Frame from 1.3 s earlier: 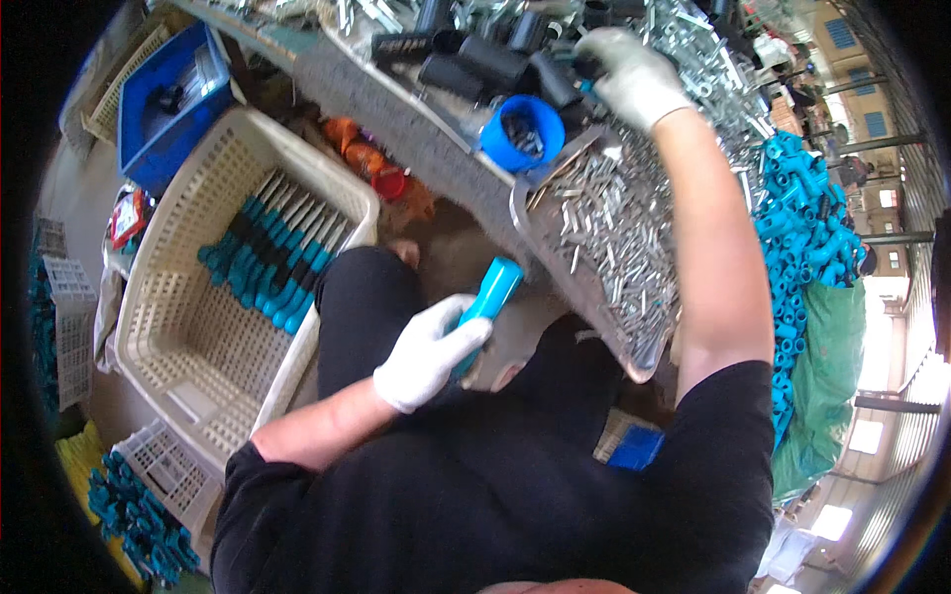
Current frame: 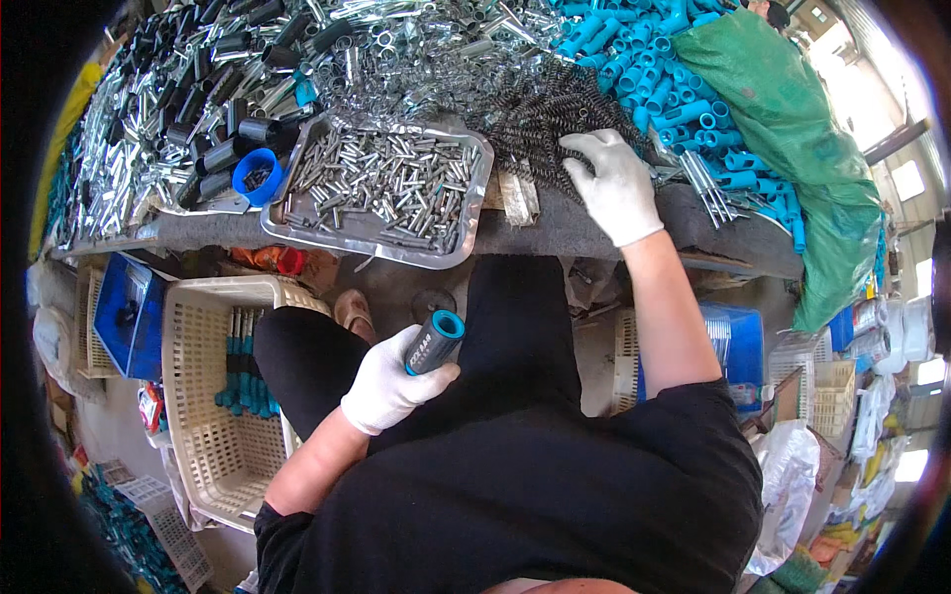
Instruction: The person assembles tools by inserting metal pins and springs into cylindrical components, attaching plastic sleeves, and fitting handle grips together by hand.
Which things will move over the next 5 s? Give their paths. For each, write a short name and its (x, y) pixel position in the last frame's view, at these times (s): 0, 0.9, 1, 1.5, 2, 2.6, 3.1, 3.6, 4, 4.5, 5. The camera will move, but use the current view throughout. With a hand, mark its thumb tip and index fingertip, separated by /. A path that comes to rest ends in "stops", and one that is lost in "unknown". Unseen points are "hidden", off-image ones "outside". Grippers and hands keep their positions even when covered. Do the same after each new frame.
teal cylindrical tool handle: (435, 340) (467, 332) (466, 330) (454, 347) (455, 347) (465, 337) (490, 341) (493, 325) (490, 320) (475, 344) (487, 323)
black plastic sleeve with white lettering: (429, 347) (462, 337) (462, 337) (448, 354) (449, 354) (456, 341) (479, 343) (482, 326) (478, 322) (463, 347) (476, 328)
dark coil spring: hidden hidden (595, 172) (493, 323) (474, 323) (487, 323) (523, 335) (520, 316) (514, 311) (493, 334) (510, 309)
teal and black pistol grip: hidden hidden hidden hidden hidden hidden hidden hidden (697, 37) (659, 35) (654, 21)
left hand: (457, 376)/(442, 358) (488, 360)/(464, 353) (485, 360)/(463, 352) (471, 381)/(458, 356) (474, 375)/(456, 352) (483, 361)/(467, 341) (487, 358)/(487, 332) (488, 342)/(493, 322) (488, 335)/(491, 329) (455, 357)/(463, 346) (484, 341)/(482, 310)
right hand: (558, 165)/(554, 147) (595, 151)/(588, 147) (592, 151)/(587, 149) (521, 299)/(519, 291) (540, 263)/(515, 225) (645, 80)/(653, 82) (756, 55)/(759, 60) (682, 33)/(707, 19) (711, 19)/(733, 18) (671, 25)/(699, 17) (652, 40)/(656, 15)

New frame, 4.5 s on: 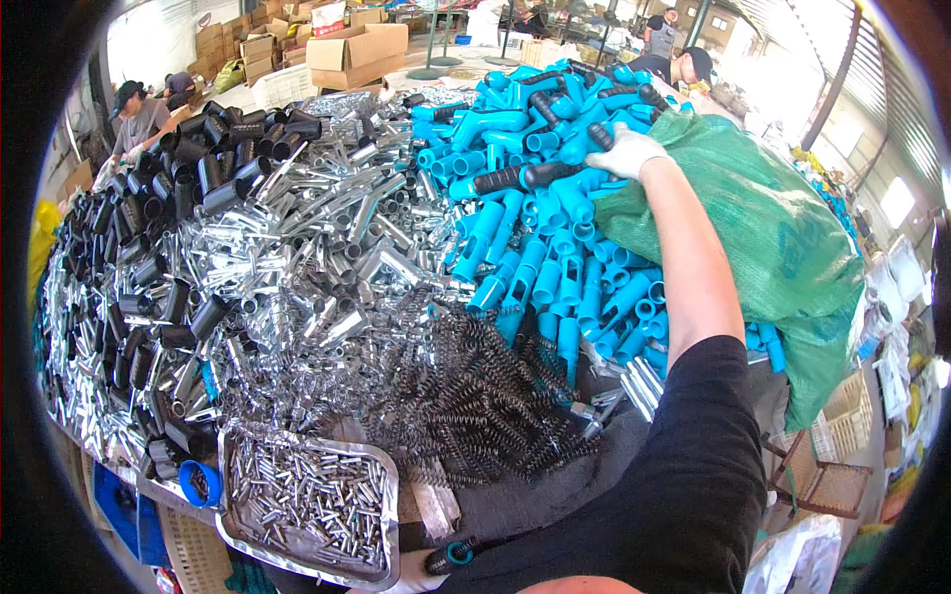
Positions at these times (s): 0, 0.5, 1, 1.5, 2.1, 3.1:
teal cylindrical tool handle: (450, 557) (449, 562) outside outside outside outside
black plastic sleeve with white lettering: (440, 561) (440, 568) outside outside outside outside
dark coil spring: (467, 545) (468, 546) (436, 571) outside hidden hidden
teal and black pistol grip: (576, 178) (564, 181) (553, 489) outside outside outside
left hand: (433, 574)/(440, 558) (450, 578)/(443, 551) outside outside outside outside
right hand: (588, 163)/(620, 132) (567, 212)/(566, 168) (654, 511)/(659, 421) outside outside outside

